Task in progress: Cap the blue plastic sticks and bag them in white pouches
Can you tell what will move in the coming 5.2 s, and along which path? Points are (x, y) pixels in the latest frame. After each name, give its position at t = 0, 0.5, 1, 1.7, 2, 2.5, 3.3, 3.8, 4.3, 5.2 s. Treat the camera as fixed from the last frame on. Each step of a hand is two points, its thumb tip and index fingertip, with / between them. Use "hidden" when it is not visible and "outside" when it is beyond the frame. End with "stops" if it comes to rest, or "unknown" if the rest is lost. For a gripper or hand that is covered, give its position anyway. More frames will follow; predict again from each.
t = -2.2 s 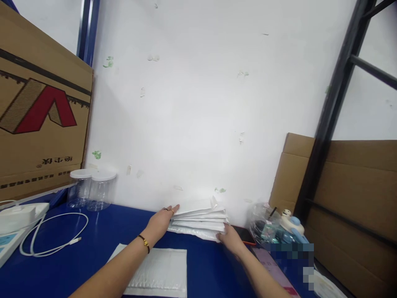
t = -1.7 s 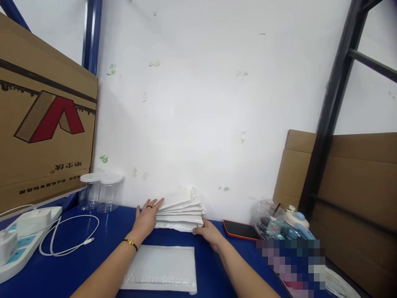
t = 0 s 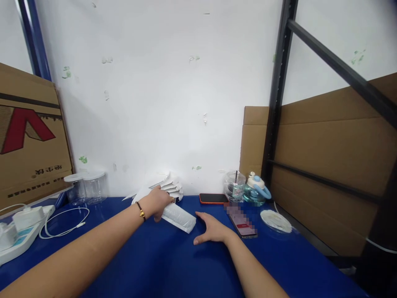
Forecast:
white padded pouch: (166, 212) (153, 201) (117, 215) (113, 223) stops
left hand: (154, 222)/(172, 207) (143, 211)/(161, 199) (101, 227)/(130, 206) (175, 224)/(175, 224) (178, 221)/(177, 223) (177, 218)/(178, 217) (174, 214)/(171, 218) (174, 218)/(174, 219) (169, 214)/(169, 217) (168, 212)/(168, 216)
right hand: (197, 242)/(197, 211) (190, 233)/(190, 217) (186, 237)/(187, 220) (205, 223)/(204, 221) (205, 224)/(204, 222) (194, 226)/(194, 225) (197, 214)/(197, 214) (188, 231)/(190, 225) (198, 214)/(199, 215) (203, 216)/(203, 215)

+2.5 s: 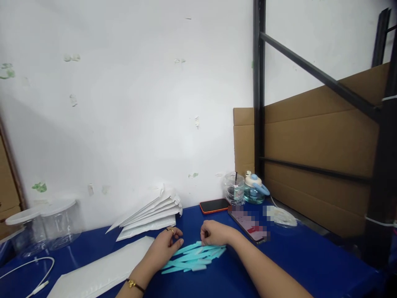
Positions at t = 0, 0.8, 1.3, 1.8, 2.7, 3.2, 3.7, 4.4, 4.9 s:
left hand: (183, 240)/(183, 237) (178, 235)/(174, 241) (180, 240)/(179, 242) (172, 236)/(173, 240) (170, 235)/(171, 239) (184, 243)/(184, 242) (181, 240)/(179, 246) (189, 253)/(185, 256) (166, 246)/(165, 248)
right hand: (205, 244)/(204, 243) (205, 229)/(206, 229) (200, 253)/(199, 245) (206, 228)/(207, 229) (211, 230)/(212, 228) (221, 247)/(220, 243) (214, 236)/(214, 235) (210, 250)/(211, 245) (212, 232)/(213, 228)

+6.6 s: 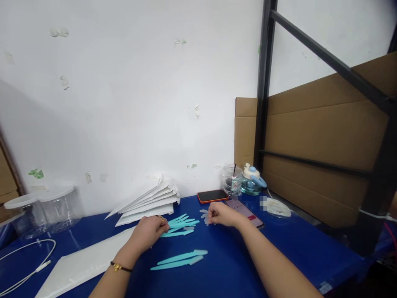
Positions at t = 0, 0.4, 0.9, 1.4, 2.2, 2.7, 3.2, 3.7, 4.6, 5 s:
blue plastic stick: (177, 264) (177, 264) (177, 264) (182, 257) (176, 239) (182, 249) (181, 248) (182, 248) (181, 259) (181, 259)
blue plastic stick: (182, 257) (182, 257) (174, 237) hidden hidden hidden hidden hidden (179, 242) (179, 243)
clear plastic cap: hidden hidden hidden hidden (213, 221) (213, 222) (201, 240) (197, 243) (199, 248) (199, 248)
left hand: (168, 226)/(165, 235) (179, 258)/(178, 250) (168, 238)/(169, 241) (180, 259)/(181, 259) (176, 239)/(175, 244) (179, 249)/(181, 254) (179, 247)/(181, 250) (180, 249)/(182, 252) (176, 241)/(175, 244) (176, 243)/(176, 245)
right hand: (209, 223)/(209, 222) (206, 239)/(206, 234) (208, 227)/(207, 228) (201, 262)/(199, 251) (222, 227)/(221, 226) (220, 224)/(215, 224) (210, 240)/(204, 241) (206, 243)/(201, 244) (225, 223)/(224, 223) (226, 220)/(226, 219)

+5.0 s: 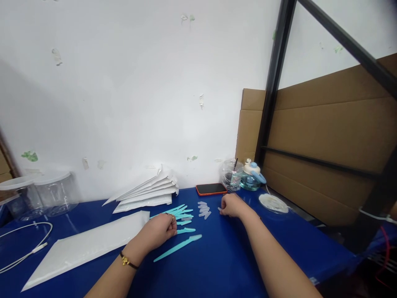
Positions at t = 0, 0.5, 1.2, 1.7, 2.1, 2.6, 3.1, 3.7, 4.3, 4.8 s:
blue plastic stick: hidden hidden hidden (174, 225) (175, 228) (180, 231) (179, 235) stops
clear plastic cap: hidden hidden hidden (206, 217) (198, 220) (193, 227) (196, 229) stops
left hand: (174, 232)/(173, 234) (176, 235)/(177, 238) (180, 237)/(180, 240) (171, 225)/(171, 227) (172, 226)/(173, 231) (179, 228)/(178, 235) (168, 220)/(169, 216) (169, 223)/(169, 224) (170, 225)/(171, 230) (173, 226)/(175, 232)
right hand: (224, 212)/(223, 212) (208, 228)/(203, 231) (201, 231)/(197, 234) (213, 218)/(209, 218) (205, 220)/(203, 223) (198, 227)/(197, 229) (192, 219)/(191, 219) (198, 224)/(199, 223) (204, 220)/(203, 221) (197, 225)/(196, 226)

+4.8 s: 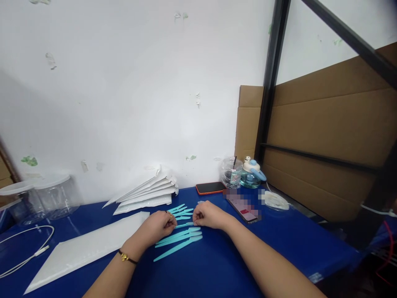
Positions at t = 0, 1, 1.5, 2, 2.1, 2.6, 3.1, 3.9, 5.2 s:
blue plastic stick: hidden (172, 219) (173, 222) (174, 224) (175, 228) stops
blue plastic stick: hidden hidden hidden hidden hidden hidden hidden (173, 214) (180, 222)
left hand: (173, 227)/(174, 232) (172, 220)/(177, 217) (174, 221)/(173, 222) (177, 221)/(178, 220) (176, 219)/(178, 217) (172, 219)/(173, 222) (174, 220)/(173, 223) (172, 216)/(174, 214) (169, 216)/(170, 213)
right hand: (196, 225)/(196, 226) (209, 216)/(206, 216) (199, 221)/(200, 220) (196, 217)/(195, 217) (203, 207)/(201, 209) (203, 215)/(201, 216) (199, 221)/(199, 220) (209, 204)/(208, 205) (200, 209)/(196, 207)

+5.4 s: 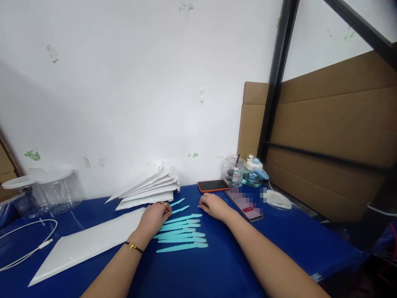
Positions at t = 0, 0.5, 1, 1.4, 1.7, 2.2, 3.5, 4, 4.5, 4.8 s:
white padded pouch: (94, 241) (94, 241) (94, 241) (94, 241) (94, 241) (94, 241) (94, 241) (94, 241) (96, 245) (117, 220)
blue plastic stick: (174, 204) (174, 204) (174, 204) (171, 209) (174, 212) (178, 212) hidden hidden hidden hidden
left hand: (170, 212)/(170, 215) (174, 211)/(173, 217) (174, 211)/(176, 210) (167, 211)/(171, 211) (170, 211)/(174, 214) (172, 212)/(178, 214) (189, 253)/(192, 239) (216, 286)/(208, 232) (120, 260)/(121, 215) (134, 223)/(141, 203)
right hand: (201, 207)/(200, 208) (199, 209)/(195, 211) (201, 203)/(195, 203) (207, 201)/(201, 200) (201, 205)/(198, 207) (197, 207)/(194, 209) (206, 246)/(191, 239) (179, 251)/(187, 253) (202, 212)/(207, 214) (206, 184)/(212, 188)

